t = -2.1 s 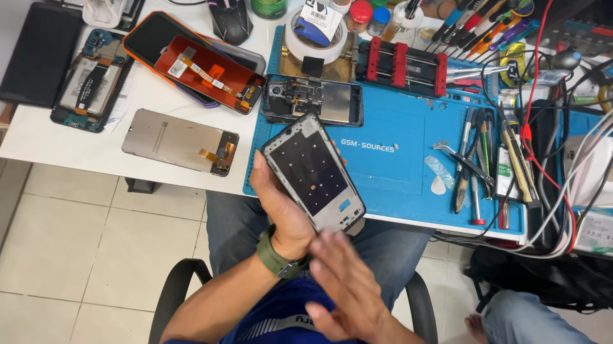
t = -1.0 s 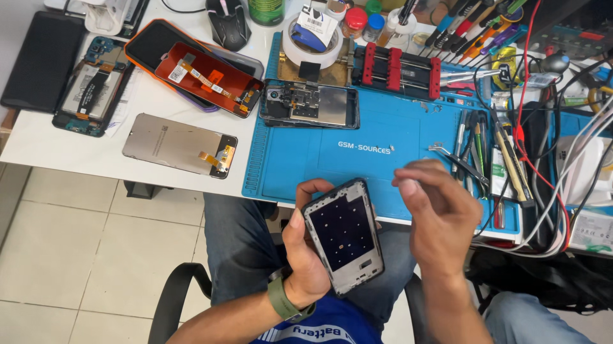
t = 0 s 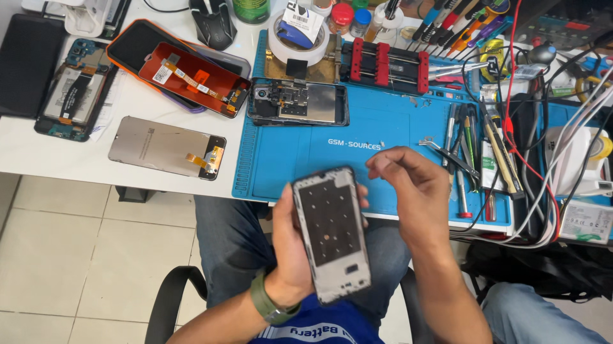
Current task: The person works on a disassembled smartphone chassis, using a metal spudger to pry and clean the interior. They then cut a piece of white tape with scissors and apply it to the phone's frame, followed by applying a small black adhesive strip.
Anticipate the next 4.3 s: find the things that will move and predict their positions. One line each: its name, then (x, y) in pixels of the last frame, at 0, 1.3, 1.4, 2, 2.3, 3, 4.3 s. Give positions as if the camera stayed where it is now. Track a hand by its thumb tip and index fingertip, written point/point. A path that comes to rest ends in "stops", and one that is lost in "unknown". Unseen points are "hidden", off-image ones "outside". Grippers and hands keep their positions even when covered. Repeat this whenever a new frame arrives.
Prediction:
phone chassis frame: (331, 234) (339, 185) (338, 185) (336, 183) (336, 185) (336, 185) (331, 182)
left hand: (288, 185)/(351, 178) (302, 214)/(290, 139) (301, 217)/(287, 139) (301, 213)/(285, 150) (301, 212)/(285, 153) (303, 212)/(284, 154) (307, 207)/(282, 150)
right hand: (380, 161)/(372, 170) (318, 168)/(311, 169) (315, 168)/(309, 170) (314, 174)/(306, 173) (316, 165)/(311, 164) (308, 171)/(305, 173) (310, 165)/(305, 171)

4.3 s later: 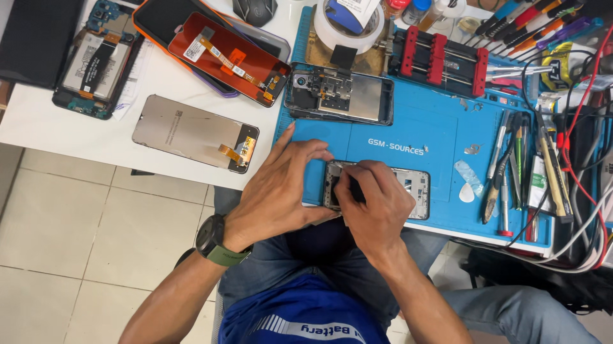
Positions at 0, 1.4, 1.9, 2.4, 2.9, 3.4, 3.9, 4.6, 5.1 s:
phone chassis frame: (376, 190) (377, 191) (379, 190) (378, 189) (359, 189) (376, 190) (379, 193) (378, 194) (378, 188)
small thin metal blade: (339, 167) (336, 168) (344, 170) (354, 168) (383, 177) (410, 185) (436, 193) (366, 225) (330, 213)
left hand: (346, 214)/(325, 149) (346, 218)/(324, 152) (347, 214)/(325, 156) (340, 214)/(327, 159) (337, 219)/(317, 151) (336, 217)/(313, 162) (337, 221)/(315, 171) (338, 225)/(312, 190) (337, 220)/(315, 188)
right hand: (352, 167)/(346, 174) (349, 169)/(342, 175) (356, 171)/(351, 177) (364, 168)/(362, 181) (349, 164)/(351, 171) (414, 169)/(417, 183) (444, 192)/(448, 205) (374, 230)/(381, 239) (338, 212)/(345, 224)

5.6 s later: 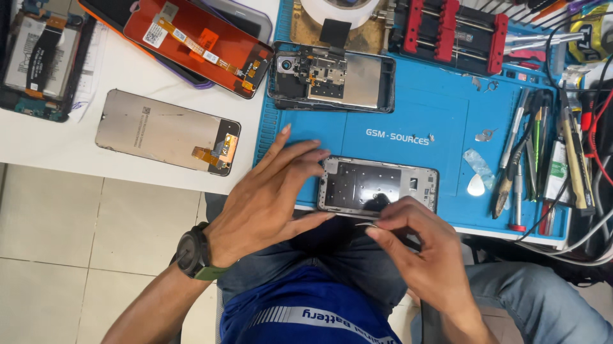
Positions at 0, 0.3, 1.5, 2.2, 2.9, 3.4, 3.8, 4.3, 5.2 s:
phone chassis frame: (377, 189) (382, 191) (388, 198) (326, 227) (299, 212) (313, 206) (309, 178) (313, 143) (349, 188)
small thin metal blade: (365, 226) (352, 262) hidden hidden hidden hidden hidden hidden hidden
black cleaning brush: (511, 172) (511, 172) (509, 183) (367, 178) (348, 191) (361, 182) (371, 188) (389, 228) (342, 193)
left hand: (336, 214)/(321, 176) (351, 266)/(345, 258) (344, 224)/(319, 123) (262, 187)/(291, 128) (220, 211)/(235, 129) (239, 200)/(256, 121) (243, 140)/(268, 93) (232, 82)/(283, 46) (281, 150)/(344, 82)
right hand: (371, 231)/(379, 233) (356, 269)/(363, 271) (509, 146)/(530, 149) (377, 203)/(381, 182) (361, 218)/(362, 198) (371, 204)/(375, 182) (379, 213)/(386, 188) (391, 250)/(398, 231) (367, 222)/(358, 203)

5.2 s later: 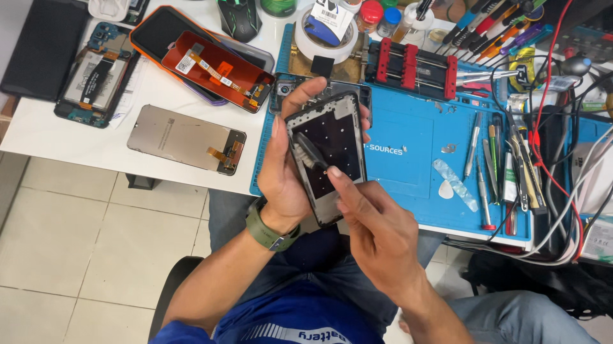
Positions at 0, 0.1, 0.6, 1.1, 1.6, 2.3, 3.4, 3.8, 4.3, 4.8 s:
phone chassis frame: (329, 157) (324, 156) (313, 147) (320, 156) (341, 182) (321, 192) (314, 180) (319, 191) (332, 203) (397, 186)
black cleaning brush: (326, 168) (316, 176) (367, 228) (384, 210) (332, 194) (324, 191) (376, 162) (367, 155) (526, 129) (526, 163)
left hand: (280, 124)/(325, 86) (272, 124)/(320, 82) (270, 103)/(305, 76) (272, 114)/(305, 94) (292, 146)/(338, 116) (261, 149)/(311, 107) (259, 136)/(300, 89) (268, 145)/(298, 104) (283, 139)/(327, 130) (380, 216)/(369, 147)
right hand: (349, 202)/(339, 178) (335, 207)/(329, 182) (409, 247)/(363, 229) (411, 222)/(384, 211) (343, 224)/(339, 197) (337, 218)/(334, 183) (384, 188)/(386, 172) (384, 165)/(371, 155) (523, 151)/(530, 130) (514, 156)/(510, 147)

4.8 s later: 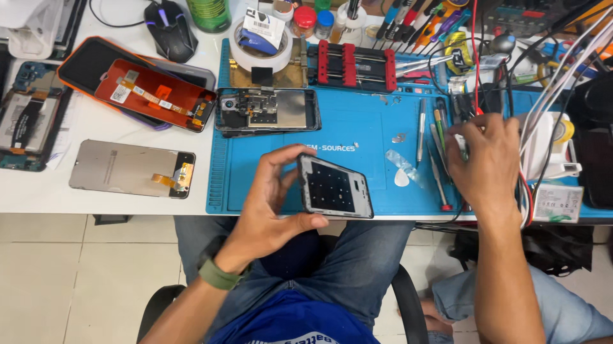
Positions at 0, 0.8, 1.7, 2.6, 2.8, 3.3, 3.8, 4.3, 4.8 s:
phone chassis frame: (336, 187) (327, 198) (309, 196) (323, 195) stops
black cleaning brush: (462, 143) (440, 135) stops
silver craft knife: (420, 131) (416, 129) (324, 189) (346, 193) (347, 211) (342, 233) (325, 261) (332, 210) (337, 206)
left hand: (323, 219)/(305, 153) (293, 231)/(279, 158) (291, 230)/(261, 151) (301, 194)/(307, 192) (302, 222)/(302, 222) (301, 246)/(304, 243) (285, 268)/(285, 272) (306, 209)/(305, 215) (296, 196)/(297, 210)
right hand: (456, 137)/(452, 129) (415, 131)/(424, 140) (305, 189)/(295, 182) (327, 203)/(322, 190) (326, 224)/(323, 215) (321, 253)/(323, 244) (345, 287)/(333, 257) (355, 217)/(351, 210) (344, 210)/(353, 207)

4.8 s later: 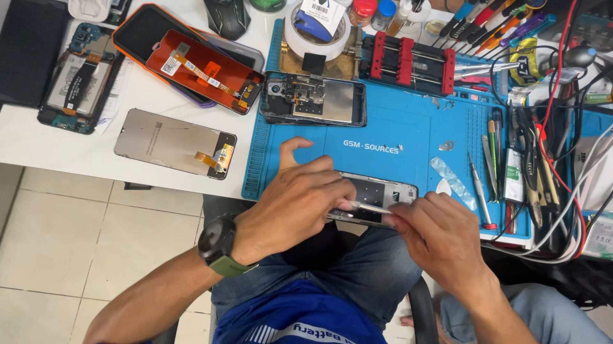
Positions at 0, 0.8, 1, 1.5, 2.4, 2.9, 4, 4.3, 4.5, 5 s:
silver craft knife: (388, 212) (390, 213) (380, 195) (389, 176) (381, 172) (380, 171) (380, 175) stops
left hand: (339, 193)/(340, 208) (345, 177)/(343, 192) (354, 193)/(358, 183) (326, 227)/(312, 145) (327, 223)/(310, 146) (329, 224)/(309, 148) (328, 224)/(309, 155) stops
right hand: (386, 215)/(396, 213) (377, 217)/(380, 212) (375, 195)/(369, 190) (339, 182)/(340, 181) (338, 168)/(332, 175) (334, 170)/(333, 182) (335, 172)/(330, 180) (330, 171)/(329, 178) (336, 173)/(331, 181) (332, 175)/(329, 187)

